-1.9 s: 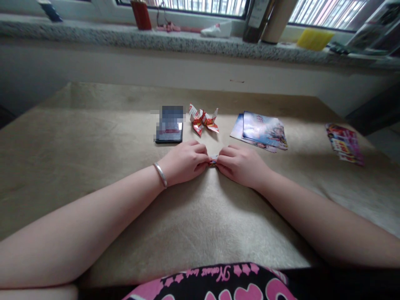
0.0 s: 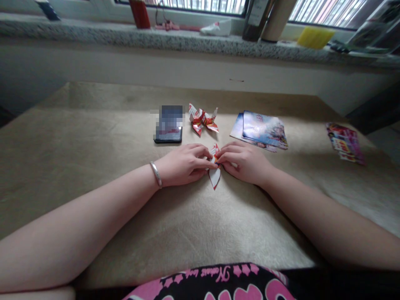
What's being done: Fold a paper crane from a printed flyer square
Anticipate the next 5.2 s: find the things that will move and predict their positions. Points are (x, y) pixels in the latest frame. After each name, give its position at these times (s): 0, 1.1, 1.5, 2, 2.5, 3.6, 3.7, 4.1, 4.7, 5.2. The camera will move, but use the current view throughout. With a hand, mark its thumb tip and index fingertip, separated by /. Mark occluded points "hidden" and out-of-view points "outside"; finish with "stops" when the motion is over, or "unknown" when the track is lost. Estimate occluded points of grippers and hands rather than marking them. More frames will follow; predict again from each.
left hand: (206, 171)/(218, 170) (207, 165)/(212, 164) (208, 165)/(212, 166) (213, 169)/(207, 165) (210, 167)/(206, 166) (208, 163)/(208, 162) stops
right hand: (223, 162)/(218, 166) (222, 169)/(218, 168) (224, 163)/(221, 167) (222, 166)/(219, 168) (220, 168)/(217, 168) (218, 164)/(215, 165) (218, 165)/(215, 165) (217, 160)/(220, 165) (216, 158)/(214, 160) (216, 163)/(213, 163)

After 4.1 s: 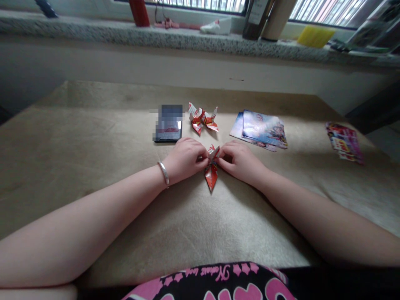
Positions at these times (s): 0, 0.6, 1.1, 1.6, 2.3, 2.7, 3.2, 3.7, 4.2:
left hand: (208, 159)/(204, 163) (209, 159)/(207, 161) (207, 162)/(207, 162) (210, 159)/(208, 162) (209, 158)/(205, 158) (209, 157)/(210, 156) (208, 160)/(210, 157) (208, 160)/(210, 154) (212, 164)/(209, 164)
right hand: (218, 160)/(220, 164) (216, 157)/(214, 160) (217, 163)/(213, 163) (218, 157)/(218, 160) (214, 153)/(218, 158) (214, 153)/(219, 155) (214, 162)/(215, 156) (216, 161)/(215, 156) (219, 163)/(215, 165)

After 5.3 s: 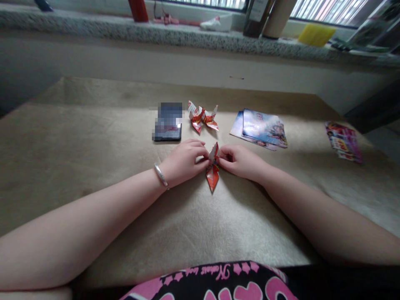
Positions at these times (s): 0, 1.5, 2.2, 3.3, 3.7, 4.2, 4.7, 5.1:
left hand: (211, 161)/(209, 163) (208, 163)/(215, 163) (210, 162)/(211, 162) (204, 168)/(216, 163) (203, 168)/(215, 164) (201, 166)/(215, 165) (204, 166)/(216, 164) (209, 161)/(212, 153)
right hand: (218, 161)/(226, 166) (215, 154)/(215, 151) (217, 162)/(215, 159) (220, 164)/(216, 163) (222, 165)/(217, 165) (223, 163)/(220, 166) (226, 161)/(219, 162) (219, 161)/(217, 157)

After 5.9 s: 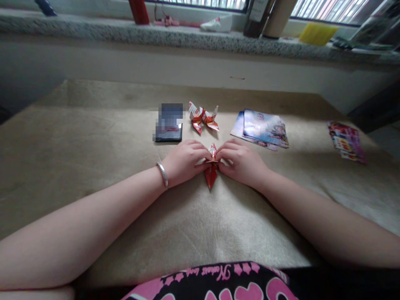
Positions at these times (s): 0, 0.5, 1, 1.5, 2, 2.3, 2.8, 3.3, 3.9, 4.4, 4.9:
left hand: (211, 164)/(212, 162) (212, 164)/(211, 164) (209, 161)/(209, 164) (209, 160)/(207, 163) (208, 161)/(207, 163) (208, 160)/(208, 162) (211, 162)/(207, 163) (204, 163)/(213, 163) (211, 164)/(213, 164) (204, 165)/(216, 165) (202, 164)/(211, 167)
right hand: (220, 162)/(216, 163) (218, 165)/(216, 165) (218, 163)/(221, 166) (217, 163)/(219, 166) (217, 165)/(218, 166) (217, 167)/(217, 166) (215, 161)/(217, 161) (214, 157)/(215, 155) (216, 160)/(216, 157) (223, 165)/(216, 168) (225, 165)/(218, 170)

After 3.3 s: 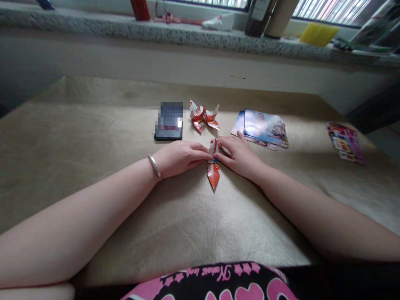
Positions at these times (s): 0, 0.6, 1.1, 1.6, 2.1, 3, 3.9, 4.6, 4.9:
red and white folded flyer paper: (213, 165) (214, 166) (215, 166) (214, 167) (217, 171) (213, 162) (212, 156) stops
left hand: (205, 161)/(213, 161) (212, 161)/(214, 162) (205, 163)/(217, 162) (203, 161)/(211, 164) (210, 160)/(210, 156) stops
right hand: (215, 155)/(215, 153) (216, 157)/(217, 155) (224, 163)/(217, 165) (226, 162)/(219, 168) (218, 166)/(215, 163) (215, 168)/(215, 160) (221, 156)/(217, 155) (223, 159)/(220, 158) (223, 159)/(220, 157)

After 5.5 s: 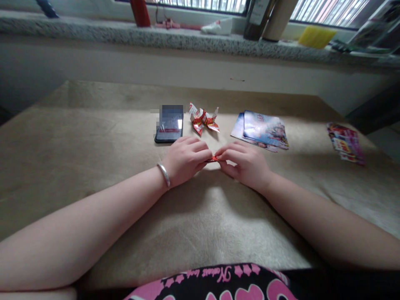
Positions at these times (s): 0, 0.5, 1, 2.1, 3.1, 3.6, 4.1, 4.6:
red and white folded flyer paper: (214, 158) (217, 168) (218, 168) (216, 170) (216, 168) (216, 164) (215, 158) (217, 158)
left hand: (210, 159)/(208, 160) (211, 171)/(214, 169) (206, 165)/(209, 165) (207, 166)/(211, 168) (209, 169)/(210, 168) (213, 170)/(210, 168) (212, 166)/(210, 166) (209, 164)/(210, 164)
right hand: (220, 161)/(218, 165) (223, 171)/(219, 172) (228, 164)/(217, 170) (222, 169)/(218, 169) stops

